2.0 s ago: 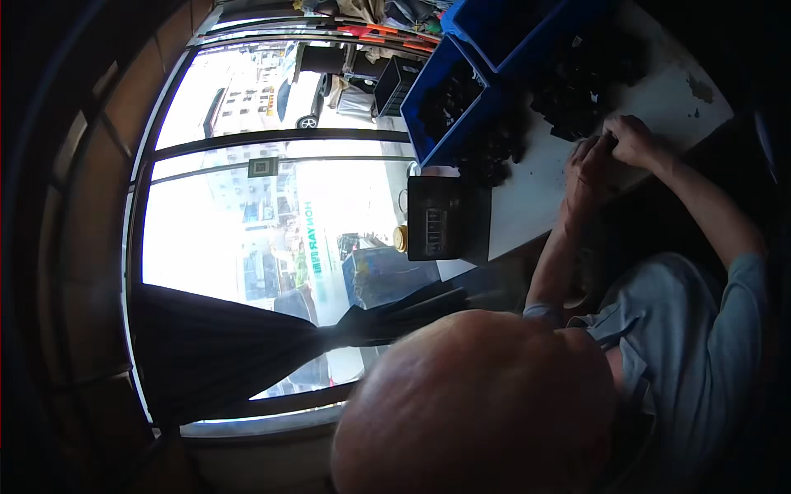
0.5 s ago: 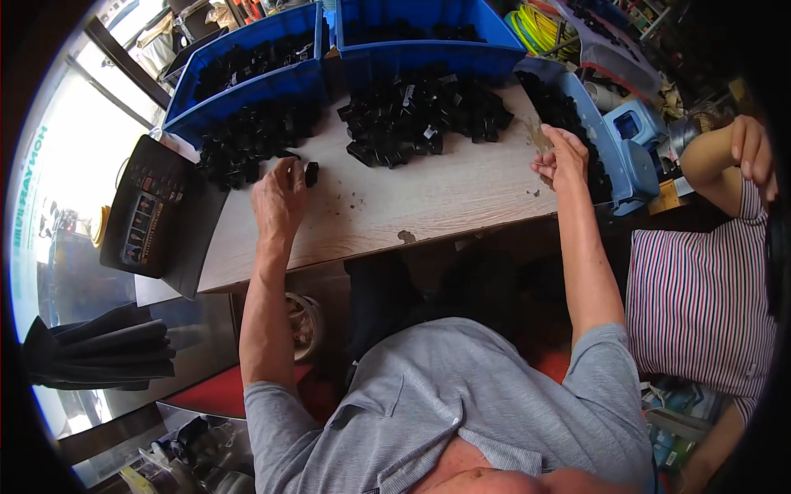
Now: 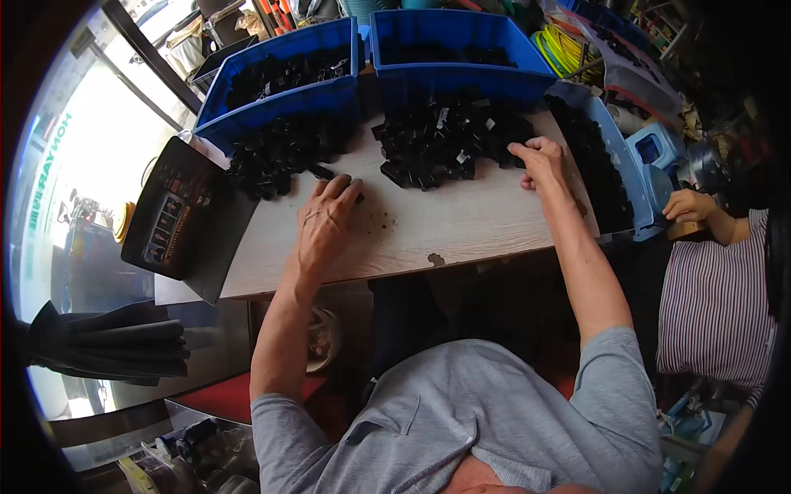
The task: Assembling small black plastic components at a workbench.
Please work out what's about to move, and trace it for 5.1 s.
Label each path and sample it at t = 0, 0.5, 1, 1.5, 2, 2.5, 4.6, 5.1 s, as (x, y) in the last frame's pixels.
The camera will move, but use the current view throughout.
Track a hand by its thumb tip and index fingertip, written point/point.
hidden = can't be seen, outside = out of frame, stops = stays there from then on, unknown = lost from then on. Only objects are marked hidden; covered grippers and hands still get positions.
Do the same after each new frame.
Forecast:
black plastic insert: (357, 196) (359, 188) (447, 190) (442, 192) (437, 202) hidden hidden hidden
black plastic housing: (515, 158) (527, 158) (459, 207) (454, 210) (450, 219) (466, 216) hidden hidden
black plastic insert: hidden hidden hidden hidden hidden hidden (370, 184) (441, 193)
black plastic housing: hidden hidden hidden hidden hidden hidden (528, 163) (452, 198)
left hand: (345, 207)/(357, 184) (350, 200)/(352, 181) (440, 202)/(441, 181) (434, 204)/(436, 184) (430, 212)/(432, 190) (444, 224)/(463, 207) (365, 196)/(363, 181) (436, 201)/(437, 187)
right hand: (510, 143)/(522, 145) (533, 151)/(531, 161) (463, 190)/(465, 212) (456, 178)/(453, 199) (453, 230)/(454, 210) (459, 228)/(454, 213) (526, 169)/(529, 173) (445, 210)/(446, 200)

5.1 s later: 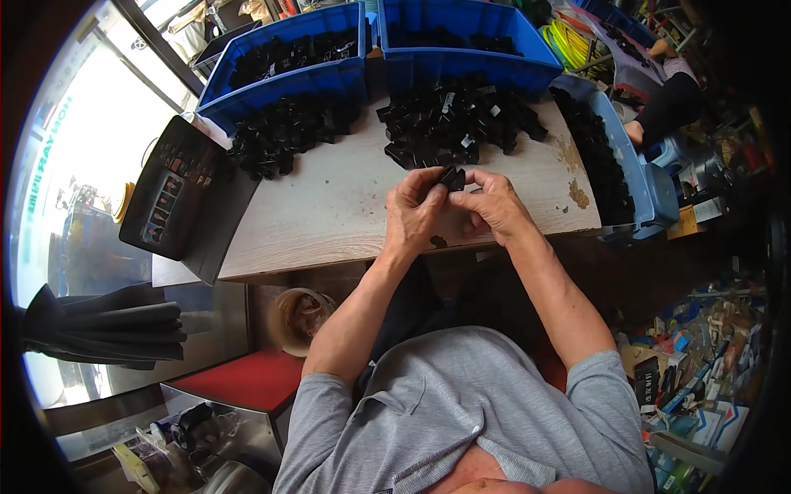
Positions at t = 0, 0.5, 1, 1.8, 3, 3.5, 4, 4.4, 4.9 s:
black plastic insert: hidden hidden hidden hidden (365, 164) (389, 187) (438, 189) hidden hidden
black plastic housing: hidden hidden hidden hidden (515, 139) (521, 162) (501, 179) (490, 191) (492, 192)
left hand: (441, 185)/(442, 171) (435, 204)/(453, 185) (436, 206)/(457, 187) (286, 175)/(296, 150) (356, 180)/(362, 160) (381, 199)/(386, 179) (424, 202)/(429, 181) (468, 203)/(486, 184) (470, 211)/(487, 185)
right hand: (451, 194)/(451, 184) (450, 208)/(447, 196) (451, 210)/(450, 197) (442, 204)/(450, 192) (502, 147)/(512, 146) (525, 165)/(526, 161) (502, 186)/(507, 174) (486, 205)/(479, 189) (487, 205)/(477, 188)

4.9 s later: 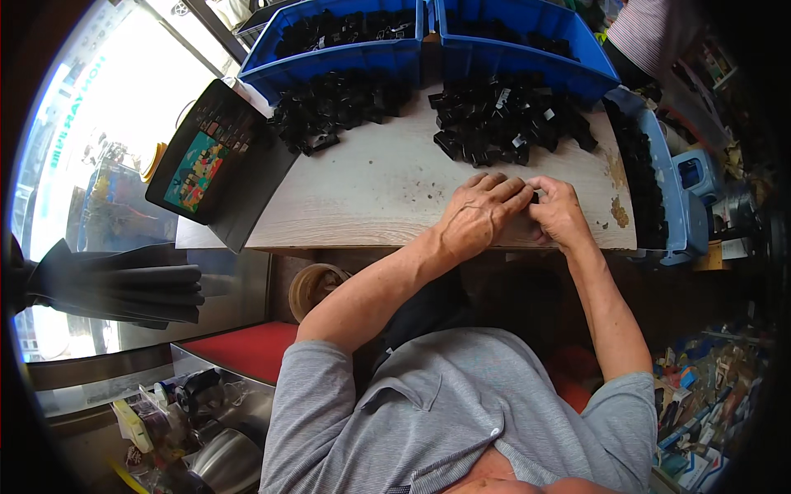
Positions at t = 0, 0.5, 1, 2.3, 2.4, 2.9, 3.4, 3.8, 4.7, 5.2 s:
black plastic insert: hidden hidden hidden (362, 142) (365, 142) (388, 143) (419, 172) (517, 193) hidden hidden
black plastic housing: hidden hidden hidden (579, 136) (579, 139) (579, 156) (565, 170) (527, 195) (537, 197) (538, 196)
left hand: (511, 213)/(532, 189) (505, 214)/(528, 187) (505, 210)/(525, 188) (366, 144)/(362, 133) (369, 142)/(367, 131) (385, 146)/(374, 139) (410, 181)/(414, 166) (504, 197)/(519, 185) (516, 211)/(531, 192) (515, 215)/(531, 188)
right hand: (529, 209)/(520, 189) (528, 206)/(518, 187) (520, 203)/(521, 191) (577, 141)/(580, 143) (575, 145)/(578, 145) (576, 162)/(586, 151) (562, 176)/(568, 169) (519, 204)/(521, 190) (531, 205)/(525, 188) (531, 203)/(528, 189)

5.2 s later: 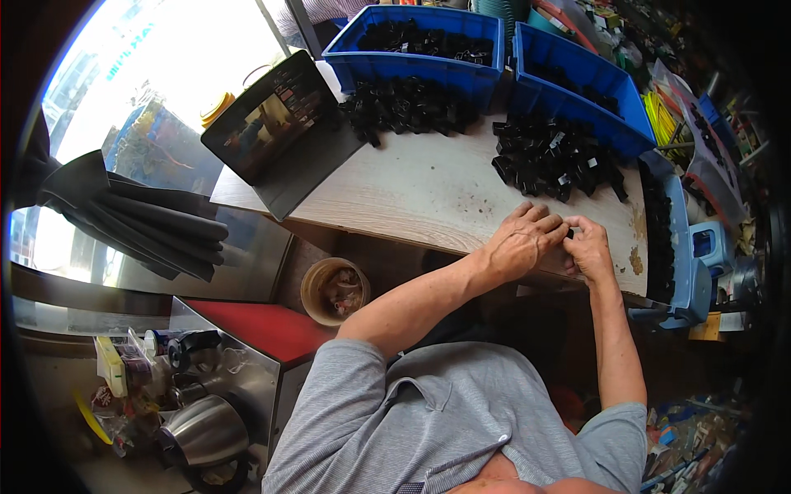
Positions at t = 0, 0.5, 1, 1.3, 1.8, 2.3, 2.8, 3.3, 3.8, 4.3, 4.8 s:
black plastic insert: hidden hidden hidden (342, 114) (451, 177) (449, 177) (443, 154) (485, 172) (532, 204) hidden hidden
black plastic housing: hidden hidden hidden (620, 191) (620, 191) (618, 189) (613, 207) (572, 207) (545, 212) stops
left hand: (547, 244)/(566, 223) (371, 122)/(368, 104) (346, 119)/(340, 112) (345, 119)/(338, 111) (438, 188)/(453, 172) (443, 180)/(447, 163) (435, 169)/(439, 149) (481, 173)/(481, 159) (525, 205)/(530, 192) (524, 214)/(537, 203) (524, 216)/(540, 206)
right hand: (562, 238)/(561, 224) (558, 233)/(563, 223) (560, 232)/(566, 225) (558, 229)/(564, 225) (644, 210)/(647, 213) (614, 196)/(620, 197) (612, 215)/(612, 223) (568, 213)/(567, 214) (528, 217)/(531, 212) (526, 225)/(528, 212) (525, 225)/(529, 212)

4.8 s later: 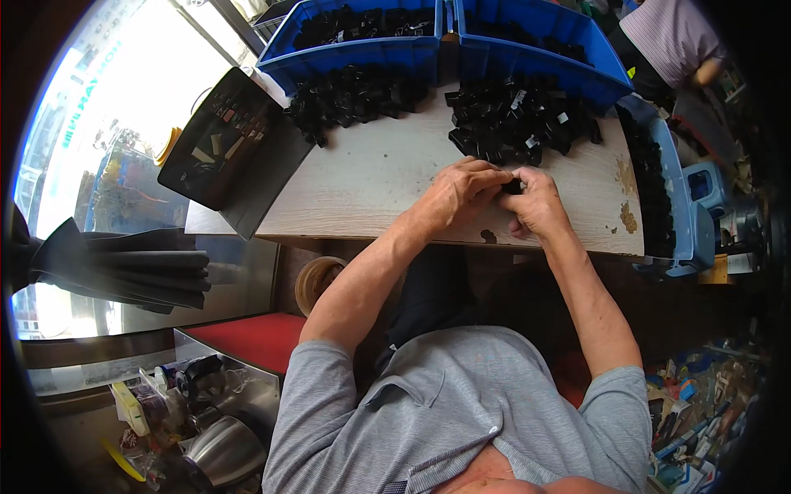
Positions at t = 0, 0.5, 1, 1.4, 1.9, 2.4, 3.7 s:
black plastic housing: (512, 186) (514, 190) (500, 190) (502, 186) (597, 164) hidden hidden
black plastic insert: hidden hidden hidden hidden (394, 149) (396, 153) (436, 162)
left hand: (494, 189)/(509, 176) (486, 197)/(507, 180) (458, 183)/(472, 160) (329, 145)/(327, 128) (387, 172)/(403, 150) (392, 164)/(392, 145) (432, 178)/(432, 155)
right hand: (497, 198)/(501, 183) (497, 202)/(498, 189) (494, 200)/(501, 191) (493, 196)/(500, 188) (589, 167)/(593, 168) (555, 158)/(562, 135) (529, 177)/(534, 177)

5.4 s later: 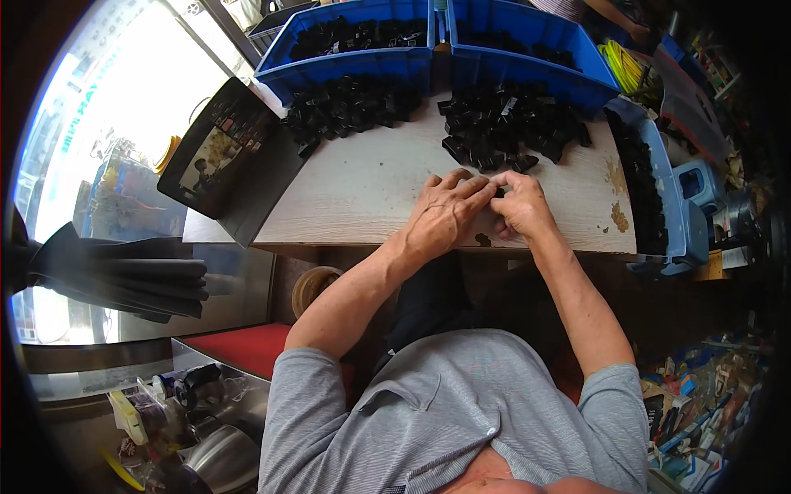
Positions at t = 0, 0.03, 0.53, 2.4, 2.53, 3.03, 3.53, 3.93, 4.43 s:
black plastic housing: (499, 193) (499, 192) (546, 176) hidden hidden hidden hidden hidden hidden
black plastic insert: hidden hidden hidden hidden hidden hidden hidden (310, 143) (386, 160)
left hand: (469, 222)/(494, 182) (469, 222)/(493, 182) (307, 149)/(301, 138) (478, 184)/(487, 167) (491, 189)/(504, 175) (490, 214)/(515, 186) (370, 148)/(372, 125) (303, 154)/(305, 137) (376, 177)/(395, 158)
right hand: (489, 201)/(486, 187) (489, 202)/(487, 189) (546, 182)/(551, 179) (505, 199)/(508, 187) (504, 202)/(505, 189) (511, 206)/(507, 192) (508, 203)/(513, 190) (510, 194)/(516, 187) (597, 155)/(602, 154)

